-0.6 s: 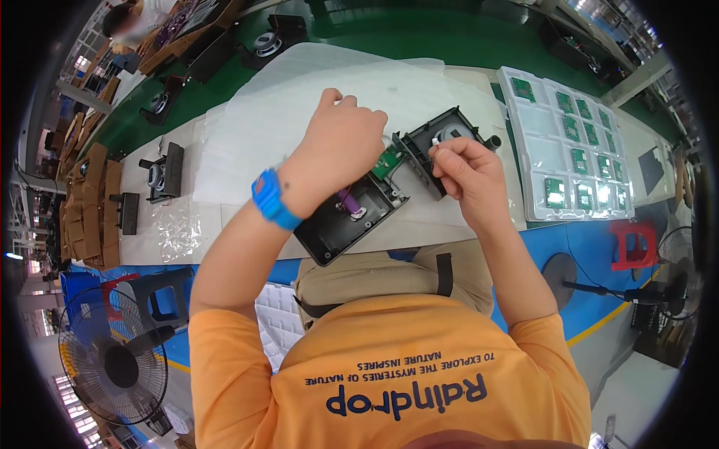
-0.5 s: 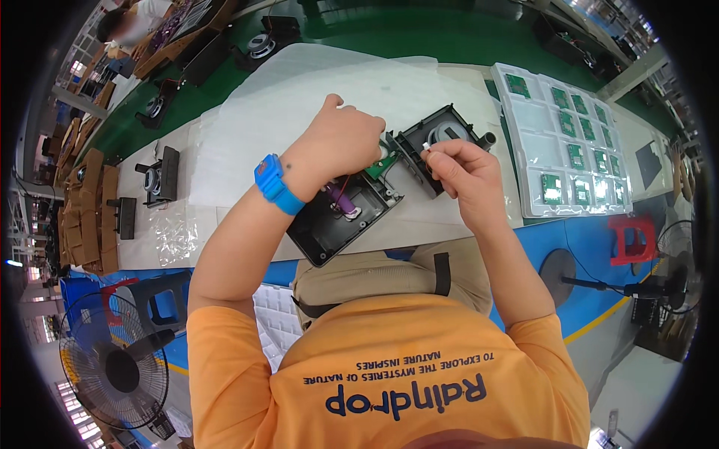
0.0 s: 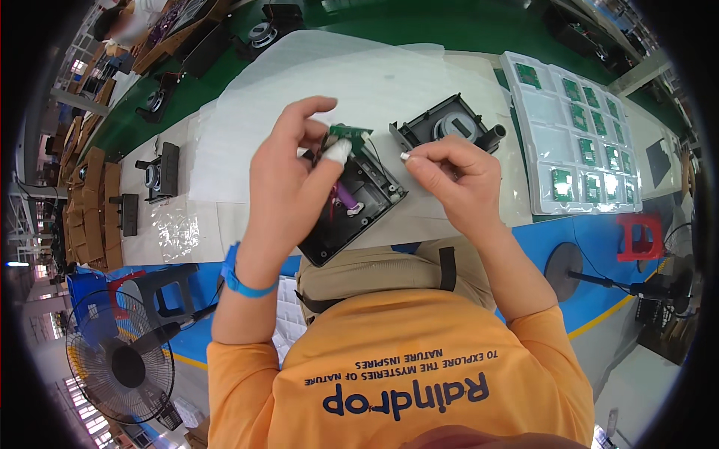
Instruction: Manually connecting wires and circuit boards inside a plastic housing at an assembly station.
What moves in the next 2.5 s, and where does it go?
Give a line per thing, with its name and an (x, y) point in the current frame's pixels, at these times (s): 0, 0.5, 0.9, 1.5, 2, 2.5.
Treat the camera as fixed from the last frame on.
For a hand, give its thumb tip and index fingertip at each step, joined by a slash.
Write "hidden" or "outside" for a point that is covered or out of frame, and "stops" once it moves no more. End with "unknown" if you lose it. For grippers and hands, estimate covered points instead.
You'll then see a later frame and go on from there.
small green circuit board: (348, 138) (348, 182) (357, 192) (352, 205) (357, 209) (361, 206)
speaker wire with white connector: (404, 156) (364, 202) (363, 200) (362, 199) (365, 201) (367, 195)
left hand: (335, 156)/(331, 107) (340, 205)/(351, 150) (345, 224)/(359, 159) (368, 233)/(350, 169) (369, 237)/(344, 171) (372, 231)/(346, 167)
right hand: (411, 163)/(411, 156) (374, 208)/(376, 206) (373, 205)/(376, 204) (376, 205)/(376, 201) (376, 204)/(380, 204) (377, 198)/(380, 200)

